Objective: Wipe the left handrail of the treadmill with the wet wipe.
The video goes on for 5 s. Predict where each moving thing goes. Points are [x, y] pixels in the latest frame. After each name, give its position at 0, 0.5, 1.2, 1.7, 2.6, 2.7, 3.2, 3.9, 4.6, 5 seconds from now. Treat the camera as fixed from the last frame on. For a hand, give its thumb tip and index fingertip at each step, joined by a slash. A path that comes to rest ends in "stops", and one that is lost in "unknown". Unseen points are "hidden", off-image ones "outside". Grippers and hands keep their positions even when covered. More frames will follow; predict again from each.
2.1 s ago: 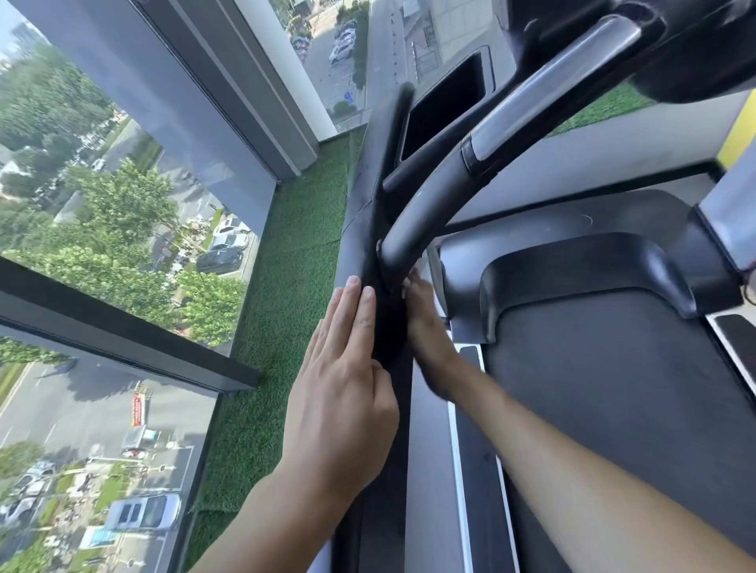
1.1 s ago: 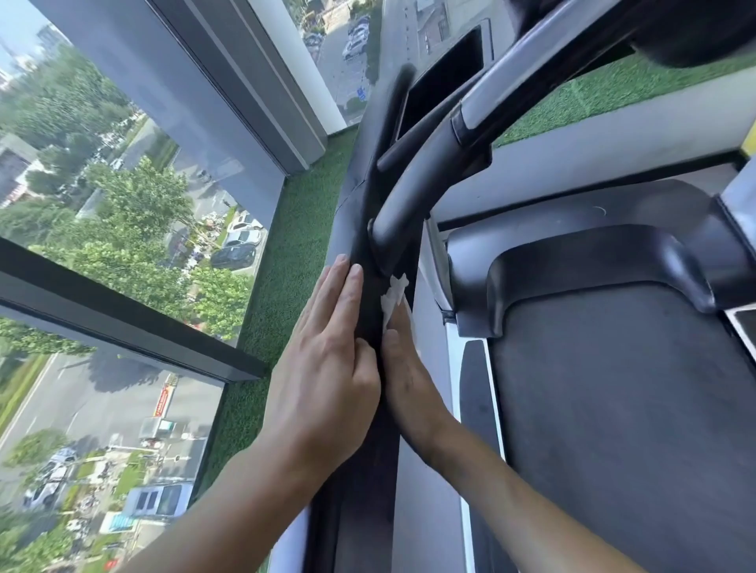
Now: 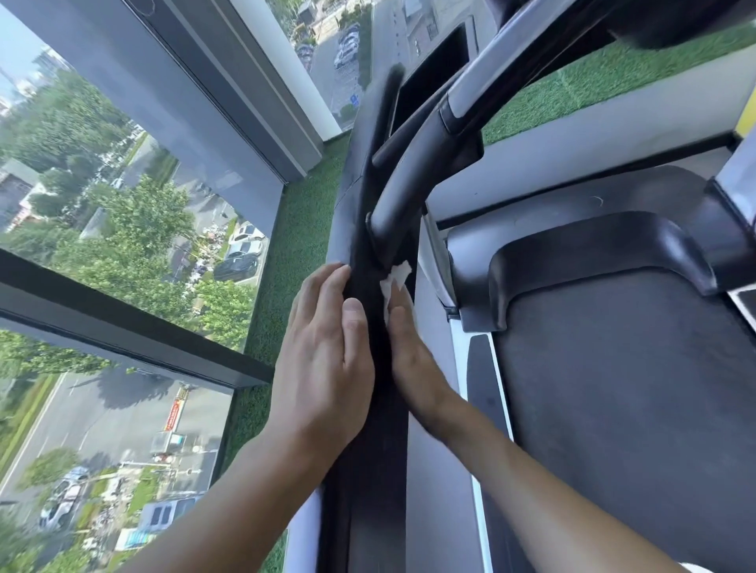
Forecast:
white wet wipe: [396, 282] [404, 295] [399, 307] [386, 340] [397, 342] [399, 334] [392, 417] [374, 372] [388, 377] [399, 393]
left hand: [348, 299]/[352, 261] [349, 298]/[351, 262] [338, 375]/[337, 317] [335, 379]/[333, 319] [330, 374]/[333, 320] [332, 377]/[334, 321] [328, 374]/[334, 320] [331, 380]/[334, 319] [328, 371]/[331, 318] [327, 372]/[332, 319]
right hand: [390, 308]/[384, 275] [393, 314]/[397, 293] [377, 334]/[383, 299] [365, 380]/[373, 325] [376, 375]/[390, 330] [384, 359]/[396, 322] [379, 467]/[386, 395] [351, 420]/[356, 357] [377, 416]/[384, 362] [380, 423]/[398, 374]

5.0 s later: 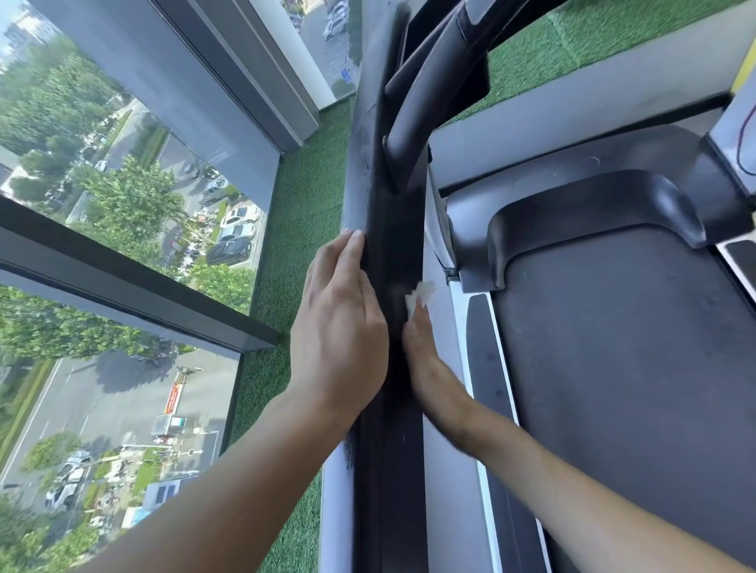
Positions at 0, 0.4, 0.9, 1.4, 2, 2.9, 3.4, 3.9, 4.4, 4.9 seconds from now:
white wet wipe: [418, 297] [408, 305] [398, 298] [411, 312] [416, 361] [396, 371] [407, 361] [422, 379] [412, 450] [394, 395]
left hand: [356, 269]/[358, 226] [355, 266]/[358, 223] [357, 272]/[357, 232] [364, 357]/[356, 284] [361, 355]/[356, 286] [360, 358]/[358, 285] [358, 357]/[358, 286] [356, 352]/[358, 287] [354, 361]/[351, 302] [347, 474]/[347, 384]
right hand: [404, 314]/[414, 287] [398, 334]/[400, 295] [389, 341]/[386, 288] [398, 342]/[390, 308] [415, 382]/[403, 343] [391, 436]/[378, 366] [405, 401]/[397, 348] [409, 413]/[410, 362] [412, 491]/[408, 421] [389, 449]/[387, 374]

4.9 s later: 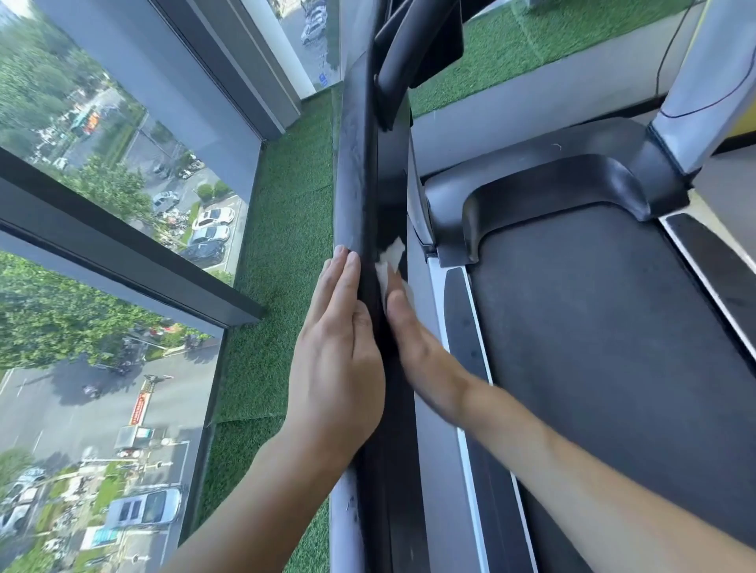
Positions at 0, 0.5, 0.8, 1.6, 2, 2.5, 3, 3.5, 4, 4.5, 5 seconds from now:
white wet wipe: [389, 262] [402, 291] [408, 302] [402, 338] [392, 326] [411, 401] [412, 439] [391, 374] [413, 475] [416, 496] [418, 467]
left hand: [353, 307]/[351, 249] [352, 302]/[352, 247] [349, 300]/[350, 247] [348, 366]/[343, 310] [344, 369]/[343, 314] [345, 370]/[345, 315] [344, 378]/[346, 326] [352, 492]/[349, 410] stops
right hand: [387, 290]/[381, 259] [389, 305]/[386, 275] [401, 328]/[394, 295] [391, 375]/[383, 324] [387, 368]/[383, 314] [406, 436]/[405, 381] [400, 491]/[387, 403] [377, 424]/[383, 359] [398, 553]/[390, 445] [413, 558]/[405, 460] [412, 528]/[394, 436]

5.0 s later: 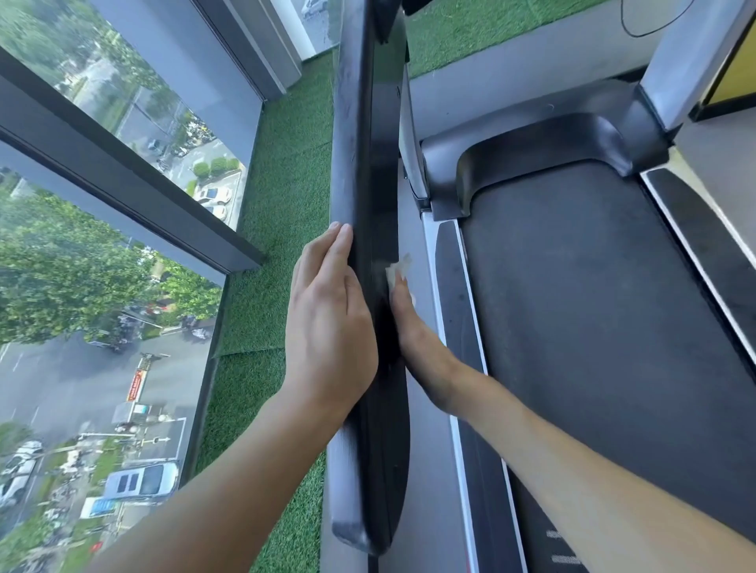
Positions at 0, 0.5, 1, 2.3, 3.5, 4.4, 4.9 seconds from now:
white wet wipe: [397, 271] [386, 298] [396, 342] [381, 349] [390, 471] [391, 388] [420, 522]
left hand: [341, 269]/[344, 225] [342, 267]/[344, 222] [339, 264]/[342, 223] [341, 383]/[336, 324] [337, 385]/[340, 324] [338, 383]/[340, 321] [338, 412]/[348, 346]
right hand: [389, 289]/[380, 266] [367, 338]/[374, 300] [385, 365]/[388, 336] [384, 413]/[368, 353] [367, 530]/[369, 450] [407, 440]/[376, 385] [429, 551]/[404, 571]

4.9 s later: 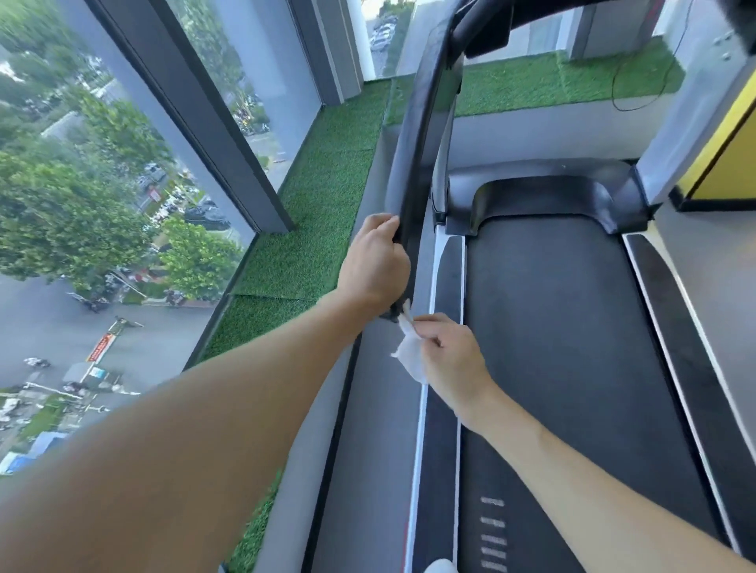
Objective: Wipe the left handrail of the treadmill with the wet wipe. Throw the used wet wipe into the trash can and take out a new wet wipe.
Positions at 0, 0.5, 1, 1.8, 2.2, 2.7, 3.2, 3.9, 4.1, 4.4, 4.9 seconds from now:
white wet wipe: [409, 348] [354, 568] outside [180, 500] [215, 471] stops
left hand: [385, 242]/[396, 217] outside outside [93, 553]/[107, 538] [151, 512]/[163, 500] outside outside outside outside outside outside
right hand: [418, 335]/[400, 346] outside outside [166, 513]/[167, 501] [208, 470]/[224, 456] [122, 570]/outside outside outside outside stops

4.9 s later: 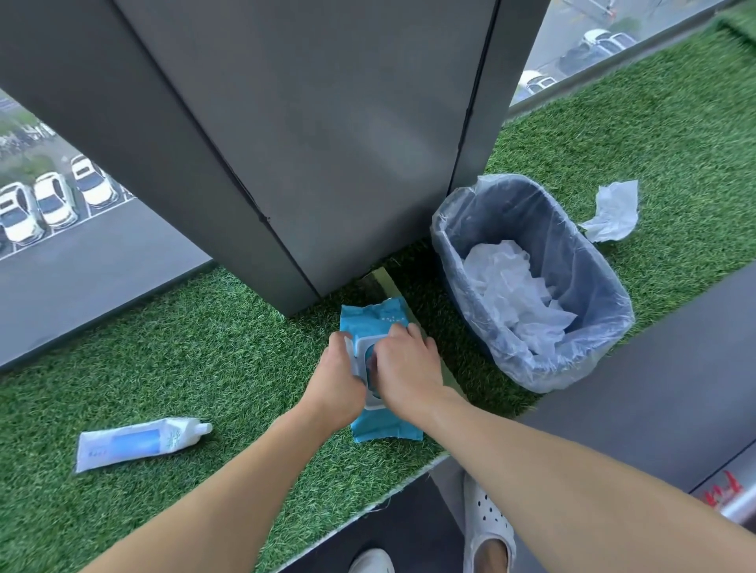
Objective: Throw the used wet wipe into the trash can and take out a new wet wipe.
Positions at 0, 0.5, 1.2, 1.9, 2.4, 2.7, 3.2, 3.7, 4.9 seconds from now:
white wet wipe: hidden hidden [386, 328] [437, 432] [450, 446] [446, 444] [439, 441] [450, 398] hidden
teal wet wipe pack with flip lid: [377, 370] [378, 372] [383, 375] [380, 373] [381, 372] [380, 372] [379, 372] [388, 432] hidden
left hand: [349, 379]/[358, 347] [342, 381]/[347, 351] [343, 381]/[345, 346] [344, 376]/[345, 344] [340, 377]/[349, 347] [342, 373]/[349, 345] [374, 400]/[385, 355] [463, 314]/[470, 346] unknown
right hand: [371, 367]/[372, 361] [379, 358]/[388, 379] [394, 291]/[394, 311] [392, 390]/[375, 376] [396, 398]/[368, 359] [394, 400]/[376, 373] [414, 375]/[411, 371] [469, 290]/[463, 308] unknown

